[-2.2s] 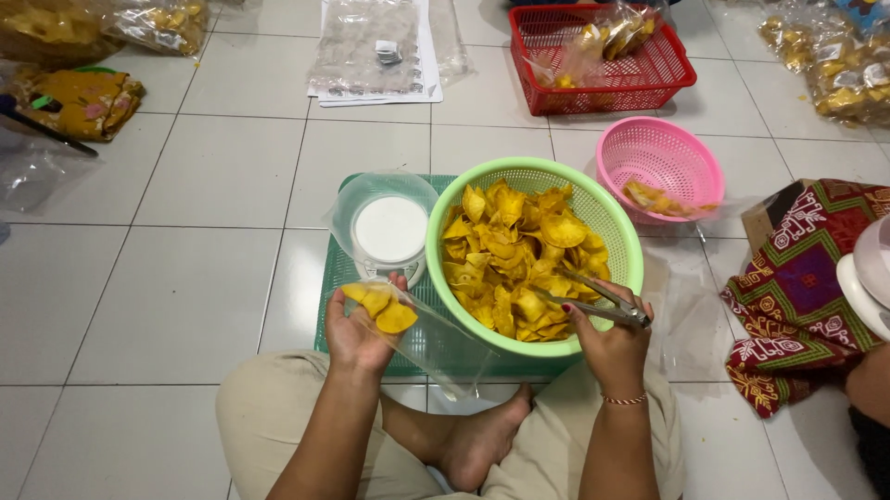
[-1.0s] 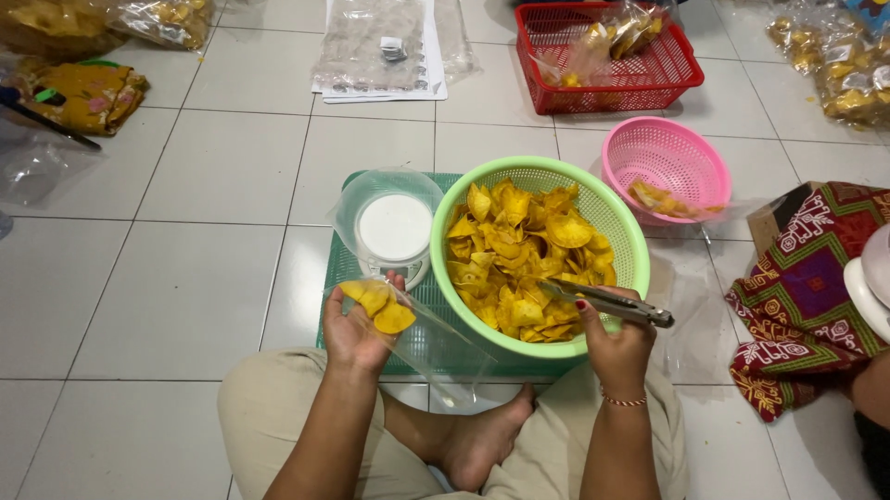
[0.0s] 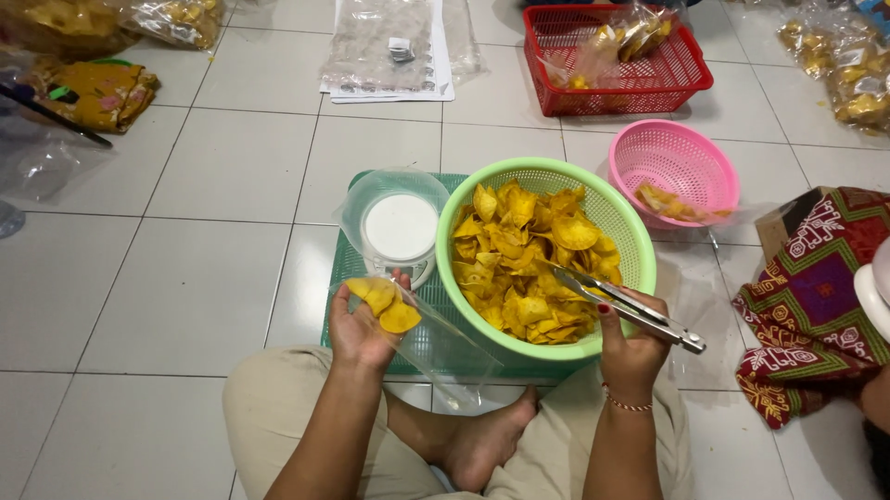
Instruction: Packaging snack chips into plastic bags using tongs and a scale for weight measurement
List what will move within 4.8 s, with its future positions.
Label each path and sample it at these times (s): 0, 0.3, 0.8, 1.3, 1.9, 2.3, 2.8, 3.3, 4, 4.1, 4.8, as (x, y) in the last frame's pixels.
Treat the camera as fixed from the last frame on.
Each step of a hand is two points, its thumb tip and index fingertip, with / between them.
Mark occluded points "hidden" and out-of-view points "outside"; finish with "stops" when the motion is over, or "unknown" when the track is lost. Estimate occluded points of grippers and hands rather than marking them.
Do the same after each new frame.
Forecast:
metal tongs: (629, 307) (633, 307) (603, 301) (656, 313) (642, 310) (612, 326) (636, 312) (619, 311) (626, 307) (628, 307) (620, 305)
right hand: (598, 300)/(621, 291) (599, 299)/(622, 290) (564, 309)/(609, 273) (619, 302)/(649, 299) (605, 306)/(630, 295) (579, 318)/(607, 304) (604, 308)/(625, 306) (591, 306)/(618, 318) (602, 301)/(626, 313) (601, 301)/(629, 316) (601, 300)/(610, 304)

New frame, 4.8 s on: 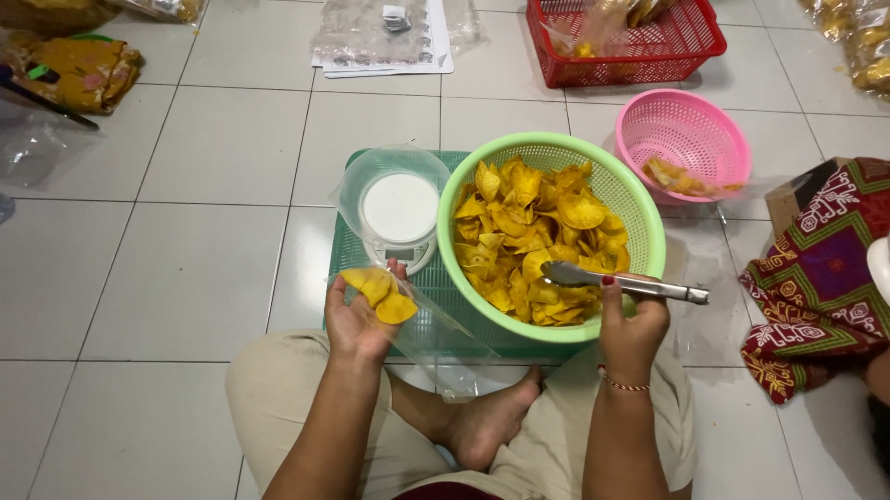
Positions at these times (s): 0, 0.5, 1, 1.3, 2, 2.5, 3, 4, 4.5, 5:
metal tongs: (626, 283) (677, 299) (696, 336) (655, 354) (560, 303) (536, 303) (646, 316) (577, 355) (579, 356) (573, 369)
clear plastic bag with chips: (403, 315) (402, 301) (413, 281) (422, 281) (444, 284) (448, 279) (404, 273) (446, 290) (444, 285) (417, 311)
large yellow chip: (537, 265) (563, 252) (569, 292) (509, 309) (448, 285) hidden hidden hidden hidden hidden
left hand: (339, 277)/(380, 264) (333, 269)/(374, 252) (339, 252)/(381, 227) (342, 250)/(375, 225) (385, 254)/(389, 223) (442, 271)/(394, 229) (379, 257)/(353, 234) (436, 279)/(401, 243) (428, 276)/(403, 235) (365, 262)/(387, 238)
right hand: (606, 278)/(615, 282) (675, 295)/(674, 290) (702, 352)/(696, 321) (621, 365)/(638, 338) (557, 315)/(557, 295) (537, 315)/(537, 290) (616, 346)/(632, 290) (541, 357)/(567, 336) (538, 361)/(560, 338) (538, 381)/(559, 356)

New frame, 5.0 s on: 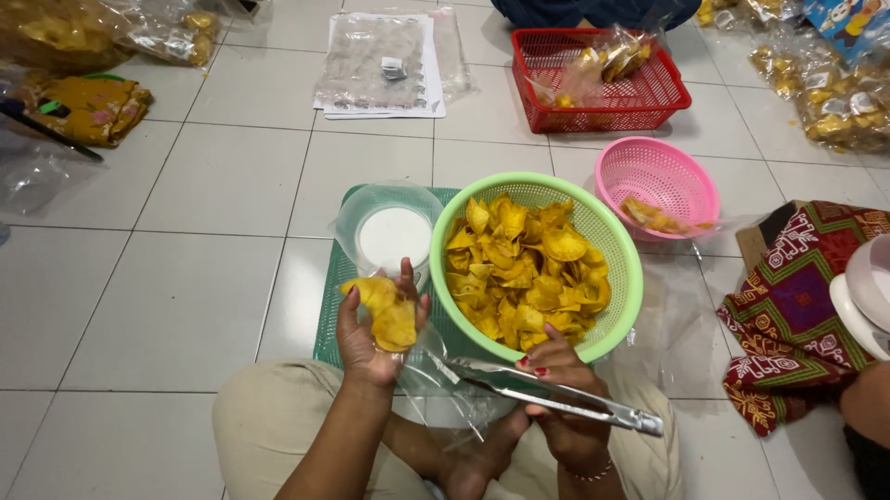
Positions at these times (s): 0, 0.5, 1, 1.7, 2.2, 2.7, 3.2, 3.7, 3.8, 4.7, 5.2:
metal tongs: (553, 394) (646, 398) (579, 438) (607, 425) (566, 418) (633, 327) (562, 306) (568, 300) (568, 300) (553, 310) (544, 308)
clear plastic bag with chips: (405, 342) (395, 333) (416, 328) (417, 335) (420, 357) (411, 348) (389, 347) (366, 335) (363, 334) (391, 325) (411, 310)
left hand: (356, 293)/(378, 271) (339, 287)/(367, 268) (360, 280)/(387, 265) (363, 285)/(393, 268) (378, 294)/(415, 283) (362, 290)/(399, 277) (359, 287)/(397, 280) (335, 283)/(373, 277) (333, 281)/(370, 276) (353, 265)/(390, 258) (371, 255)/(393, 246)
right hand: (521, 407)/(540, 382) (608, 428)/(638, 378) (552, 469)/(571, 426) (562, 448)/(594, 402) (530, 427)/(554, 400) (600, 342)/(645, 300) (539, 325)/(575, 272) (547, 325)/(579, 277) (548, 325)/(580, 276) (523, 324)/(565, 273) (515, 321)/(558, 267)

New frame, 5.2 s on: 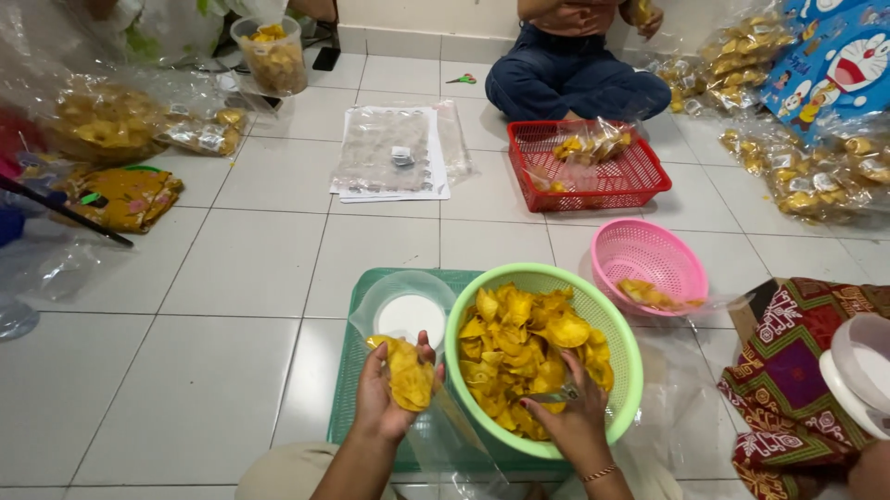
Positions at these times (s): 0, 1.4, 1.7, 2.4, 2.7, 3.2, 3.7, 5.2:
metal tongs: (553, 392) (566, 393) (568, 373) (588, 380) (536, 408) (571, 370) (581, 381) (588, 417)
clear plastic bag with chips: (424, 399) (408, 413) (400, 418) (402, 422) (403, 424) (402, 423) (398, 419) (412, 404)
left hand: (386, 344)/(406, 334) (363, 353)/(386, 349) (353, 364)/(377, 357) (352, 368)/(377, 360) (355, 369)/(378, 362) (353, 369)/(376, 363) (349, 370)/(373, 364) (352, 364)/(377, 344)
right hand: (525, 405)/(564, 351) (533, 400)/(546, 370) (533, 375)/(563, 355) (552, 372)/(572, 367) (509, 409)/(523, 388) (544, 384)/(561, 352) (550, 392)/(563, 368) (560, 450)/(559, 417)

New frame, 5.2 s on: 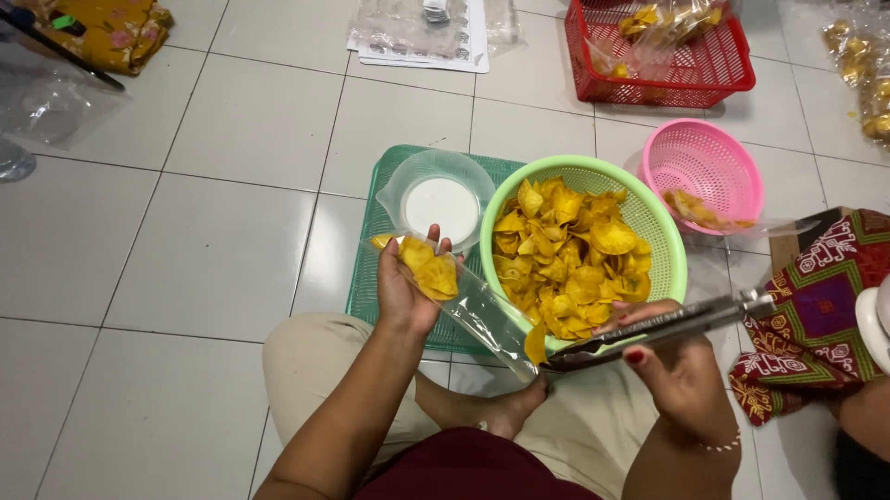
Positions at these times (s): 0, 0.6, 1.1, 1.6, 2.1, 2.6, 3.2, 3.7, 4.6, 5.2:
metal tongs: (656, 331) (623, 321) (611, 364) (690, 317) (649, 275) (645, 271) (619, 281) (608, 281) (636, 293) (622, 288)
clear plastic bag with chips: (449, 292) (466, 303) (461, 293) (451, 298) (453, 304) (452, 308) (451, 308) (450, 308) stops
small yellow chip: (535, 343) (514, 337) (469, 290) (452, 294) (456, 301) (454, 307) (452, 307) (450, 307) stops
left hand: (392, 244)/(416, 227) (416, 247)/(438, 238) (409, 246)/(441, 235) (399, 246)/(427, 233) (405, 247)/(425, 241) (404, 252)/(425, 245) stops
right hand: (619, 357)/(621, 327) (597, 342)/(597, 315) (565, 396)/(588, 334) (635, 341)/(693, 267) (612, 284)/(672, 254) (609, 275)/(659, 264) (582, 295)/(630, 254) (577, 298)/(621, 251) (600, 312)/(629, 264) (591, 301)/(615, 264)

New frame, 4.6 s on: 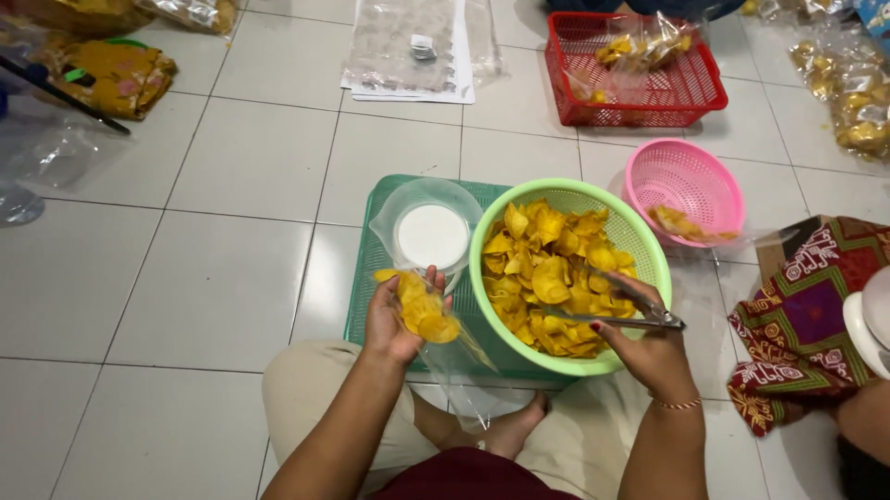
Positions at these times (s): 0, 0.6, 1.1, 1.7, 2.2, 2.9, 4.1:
metal tongs: (619, 307) (606, 303) (596, 287) (627, 279) (608, 280) (575, 303) (601, 297)
right hand: (586, 327)/(610, 279) (577, 317)/(597, 280) (568, 302)/(591, 267) (604, 278)/(618, 270) (579, 281)/(604, 262) (550, 306)/(563, 288) (584, 298)/(590, 290)

